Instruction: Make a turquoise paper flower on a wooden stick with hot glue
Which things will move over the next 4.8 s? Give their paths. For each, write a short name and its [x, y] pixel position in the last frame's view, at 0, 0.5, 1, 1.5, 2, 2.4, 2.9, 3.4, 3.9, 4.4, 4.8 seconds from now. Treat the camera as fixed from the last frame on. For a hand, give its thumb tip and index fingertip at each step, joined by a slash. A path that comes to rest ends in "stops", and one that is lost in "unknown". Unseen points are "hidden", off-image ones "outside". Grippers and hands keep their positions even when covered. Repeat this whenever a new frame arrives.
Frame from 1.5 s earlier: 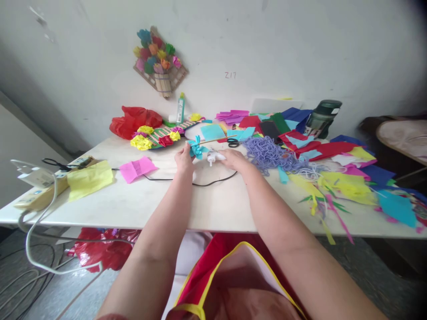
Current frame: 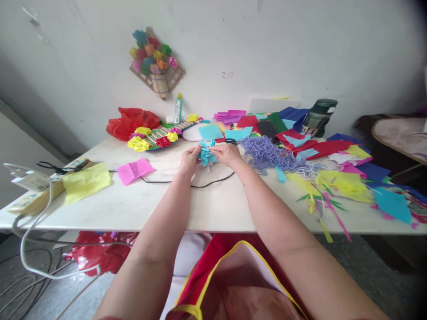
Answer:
thin wooden stick: [225, 150] [229, 152] [230, 152] [232, 152] [232, 151] [233, 151] [233, 148] stops
left hand: [204, 142]/[204, 148] [206, 153]/[204, 147] stops
right hand: [212, 151]/[209, 149] [213, 150]/[210, 148] [211, 149]/[210, 148] [214, 149]/[213, 148] [216, 149]/[215, 149] [217, 148]/[217, 150] [220, 149]/[217, 151] stops

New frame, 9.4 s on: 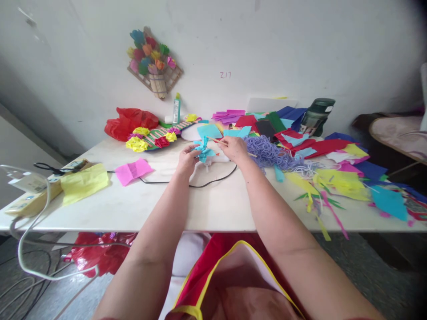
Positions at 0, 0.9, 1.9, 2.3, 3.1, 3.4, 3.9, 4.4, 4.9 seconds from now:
thin wooden stick: [225, 145] [218, 145] [207, 146] [208, 147] [210, 147] [210, 147] [209, 147] [212, 145] hidden
left hand: [203, 150]/[198, 146] [205, 154]/[207, 148] [201, 150]/[196, 143] [204, 151]/[202, 148] [204, 151]/[202, 147] [204, 150]/[202, 148] [203, 150]/[201, 148] [205, 149]/[202, 147] [208, 147]/[204, 144]
right hand: [219, 143]/[219, 145] [216, 146]/[217, 152] [207, 149]/[209, 153] [207, 149]/[209, 153] [207, 149]/[209, 153] [207, 149]/[209, 153] [208, 149]/[209, 154] [211, 147]/[211, 150] [212, 144]/[209, 140]

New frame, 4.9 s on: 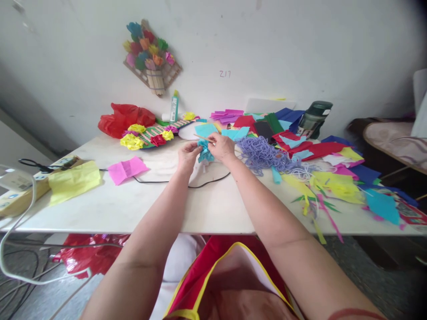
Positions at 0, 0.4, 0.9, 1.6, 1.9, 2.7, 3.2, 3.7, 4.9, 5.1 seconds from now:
left hand: [205, 146]/[202, 144] [206, 148]/[203, 146] [205, 148]/[201, 146] [206, 149]/[201, 150] [206, 149]/[201, 151] [206, 149]/[202, 151] [206, 148]/[202, 151] [207, 148]/[203, 151] [200, 150]/[198, 152] [200, 150]/[197, 153]
right hand: [210, 144]/[206, 139] [213, 146]/[206, 137] [210, 146]/[209, 148] [208, 148]/[205, 147] [206, 147]/[205, 147] [208, 148]/[207, 146] [206, 147]/[206, 150] stops

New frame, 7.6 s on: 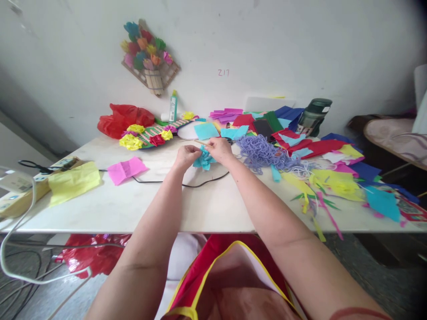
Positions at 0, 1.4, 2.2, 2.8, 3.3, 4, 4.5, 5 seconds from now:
thin wooden stick: [207, 144] [209, 144] [217, 145] [219, 146] [221, 148] [223, 149] stops

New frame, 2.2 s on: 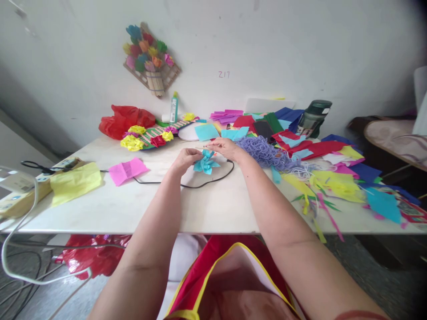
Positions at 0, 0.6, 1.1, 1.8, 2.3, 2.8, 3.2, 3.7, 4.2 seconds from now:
thin wooden stick: [218, 146] [220, 147] [221, 149] [224, 150] [226, 149] stops
left hand: [205, 157]/[204, 158] [204, 158]/[205, 158] [204, 158]/[205, 158] [200, 155]/[200, 156] [197, 151]/[198, 153] [199, 151]/[199, 154] [201, 152]/[199, 155] stops

